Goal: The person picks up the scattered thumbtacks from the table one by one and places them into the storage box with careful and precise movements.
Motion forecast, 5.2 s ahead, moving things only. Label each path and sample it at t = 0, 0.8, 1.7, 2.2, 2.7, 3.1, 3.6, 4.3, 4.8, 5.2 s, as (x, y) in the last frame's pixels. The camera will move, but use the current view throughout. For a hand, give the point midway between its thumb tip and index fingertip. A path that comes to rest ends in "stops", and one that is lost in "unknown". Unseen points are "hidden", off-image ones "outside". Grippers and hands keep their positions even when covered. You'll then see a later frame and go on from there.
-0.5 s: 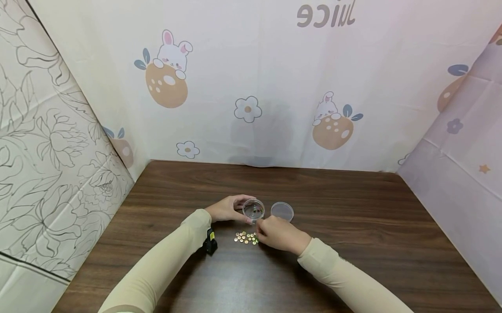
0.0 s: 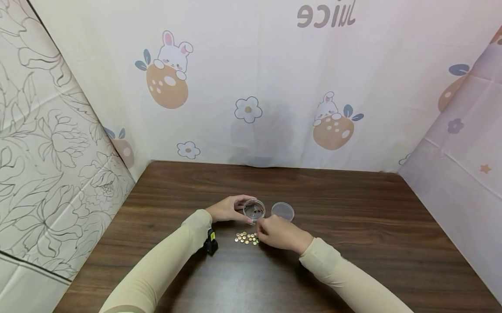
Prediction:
small gold thumbtack: (258, 237) (258, 221) (256, 211) hidden hidden hidden hidden hidden hidden hidden
right hand: (267, 235) (268, 219) (266, 209) (266, 211) (268, 223) (267, 230) (265, 241) stops

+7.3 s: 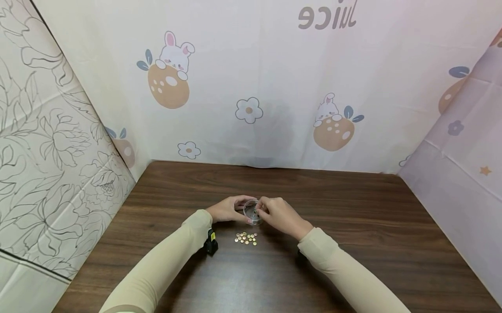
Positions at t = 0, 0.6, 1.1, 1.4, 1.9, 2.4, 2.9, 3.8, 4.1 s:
right hand: (265, 211) (263, 209) (265, 212) (265, 221) (263, 235) stops

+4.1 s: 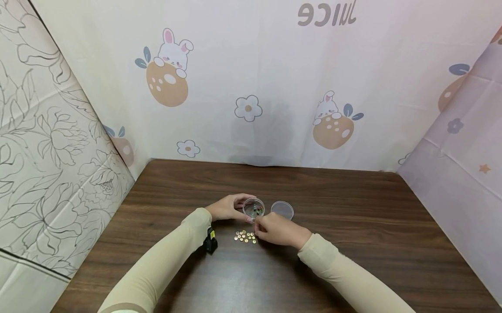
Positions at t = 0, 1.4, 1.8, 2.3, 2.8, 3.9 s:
small gold thumbtack: (256, 232) (256, 209) (254, 209) hidden hidden hidden
right hand: (264, 234) (264, 211) (264, 210) (265, 213) (264, 237) (263, 243)

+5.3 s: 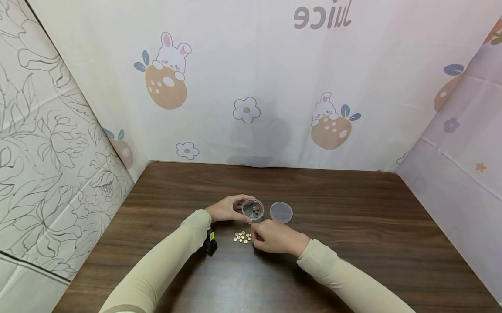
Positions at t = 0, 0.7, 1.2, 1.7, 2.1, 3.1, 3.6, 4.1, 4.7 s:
small gold thumbtack: (253, 243) (253, 243) (253, 237) (256, 218) (257, 215) (252, 209) hidden hidden hidden
right hand: (263, 242) (263, 241) (261, 234) (264, 217) (265, 213) (261, 211) (262, 222) (260, 238) (261, 241)

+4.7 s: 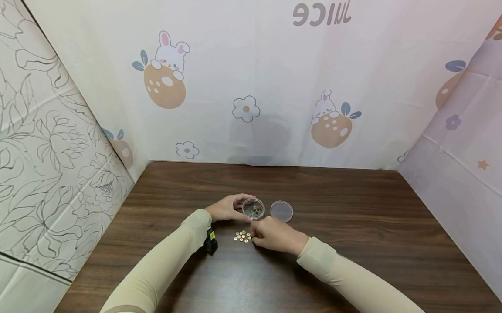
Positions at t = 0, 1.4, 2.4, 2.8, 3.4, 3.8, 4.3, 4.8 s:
small gold thumbtack: (253, 238) (253, 237) (255, 220) (256, 214) (253, 209) hidden hidden hidden
right hand: (261, 241) (262, 239) (263, 220) (263, 214) (263, 209) (263, 210) (263, 221) unknown

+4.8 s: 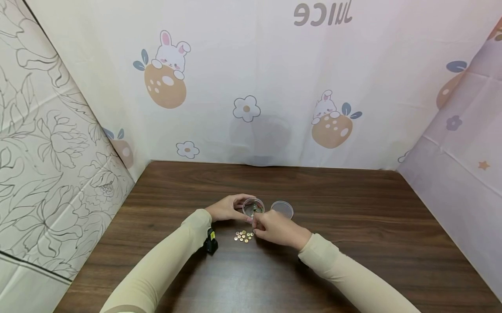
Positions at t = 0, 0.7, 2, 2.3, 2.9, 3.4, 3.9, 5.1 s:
small gold thumbtack: (252, 234) (251, 235) (252, 233) (255, 228) (256, 214) (254, 209) (251, 205) hidden

